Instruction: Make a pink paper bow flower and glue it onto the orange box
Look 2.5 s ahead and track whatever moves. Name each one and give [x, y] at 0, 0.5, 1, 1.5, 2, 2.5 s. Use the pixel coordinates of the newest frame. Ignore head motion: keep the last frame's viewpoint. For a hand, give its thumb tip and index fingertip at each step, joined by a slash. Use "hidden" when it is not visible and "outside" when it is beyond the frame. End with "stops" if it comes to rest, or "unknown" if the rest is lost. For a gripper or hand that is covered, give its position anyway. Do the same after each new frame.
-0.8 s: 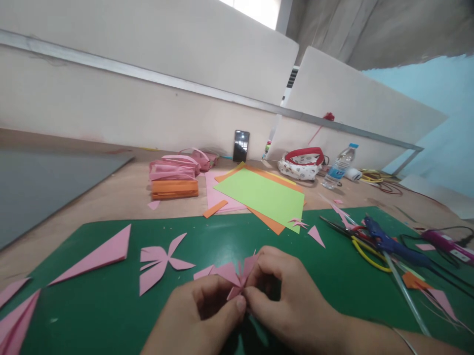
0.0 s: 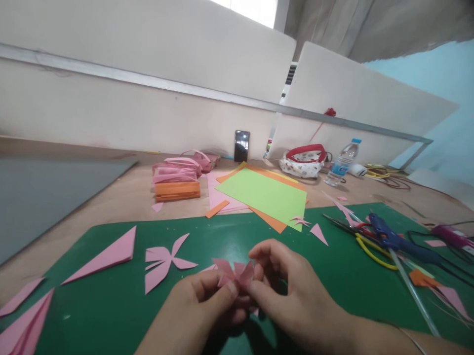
pink paper bow: [237, 276] [238, 284] [244, 283] [248, 294] stops
left hand: [251, 280]/[252, 295] [247, 302]/[257, 287] [257, 296]/[248, 298] [258, 310]/[256, 321] [254, 295]/[256, 312] [258, 279]/[258, 319]
right hand: [249, 288]/[248, 264] [256, 299]/[245, 282] [248, 310]/[242, 280] [254, 312]/[238, 282] [256, 305]/[242, 279] [255, 288]/[249, 276]

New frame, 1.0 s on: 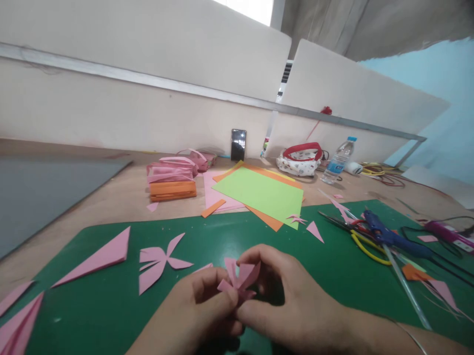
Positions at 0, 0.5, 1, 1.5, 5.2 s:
pink paper bow: [238, 282] [242, 293] [242, 291] [245, 290] [249, 272]
left hand: [250, 294]/[242, 296] [252, 308]/[250, 319] [248, 293]/[250, 310] [252, 278]/[252, 317] unknown
right hand: [242, 308]/[237, 279] [248, 310]/[232, 281] [251, 303]/[236, 278] [249, 287]/[243, 275] [268, 262]/[264, 251]

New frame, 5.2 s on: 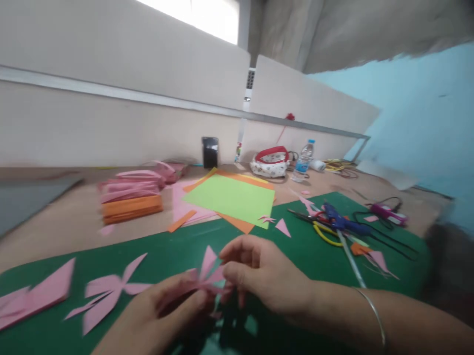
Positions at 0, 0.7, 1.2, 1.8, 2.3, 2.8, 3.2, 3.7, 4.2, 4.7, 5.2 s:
pink paper bow: [205, 281] [194, 284] [198, 288] [199, 295] [200, 295] [200, 295] [201, 296] [202, 295] [202, 294] [197, 295] [197, 299]
blue hot glue gun: [338, 221] [306, 258] [265, 303] [260, 296] [256, 300] [255, 301] [262, 301] [352, 194] [342, 226] [330, 230] [330, 230]

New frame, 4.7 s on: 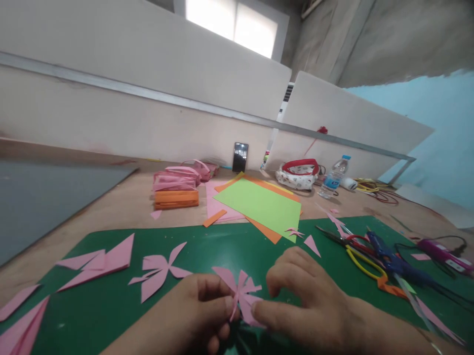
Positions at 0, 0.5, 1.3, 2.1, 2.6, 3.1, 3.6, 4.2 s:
pink paper bow: [240, 292] [238, 296] [237, 288] [242, 294] [242, 295] [242, 296] [242, 295] [247, 301]
left hand: [243, 305]/[239, 315] [244, 308]/[243, 320] [241, 297]/[236, 310] [246, 304]/[246, 309] [238, 306]/[245, 321] [243, 308]/[248, 315] [245, 306]/[249, 317] [244, 304]/[248, 325]
right hand: [268, 301]/[268, 312] [248, 307]/[246, 315] [246, 311]/[246, 319] [249, 299]/[251, 308] [254, 306]/[257, 312] [252, 306]/[255, 311] [254, 309]/[261, 315] [251, 293]/[245, 271]

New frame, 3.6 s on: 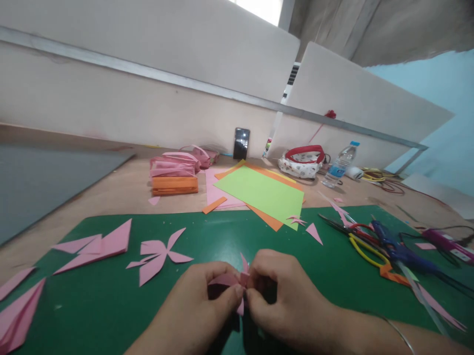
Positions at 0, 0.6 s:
right hand: [252, 294]/[260, 301] [249, 280]/[244, 258]

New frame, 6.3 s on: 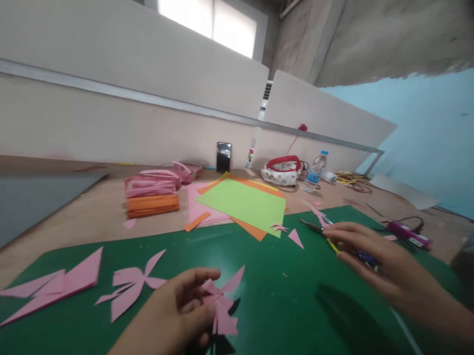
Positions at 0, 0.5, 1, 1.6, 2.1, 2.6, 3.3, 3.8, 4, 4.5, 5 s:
pink paper bow: hidden [216, 303] [217, 306] [216, 308] [214, 309] [213, 309] [217, 311] [215, 313] [215, 316] [218, 313] [222, 312]
right hand: [337, 256]/[321, 240] [234, 282]/[234, 285] [232, 287]/[219, 303] [227, 297]/[223, 310] [221, 313]/[226, 326] [222, 312]/[225, 327] [229, 300]/[227, 318] [224, 304]/[224, 318] [229, 303]/[223, 324] [231, 297]/[224, 311] [227, 304]/[223, 277]

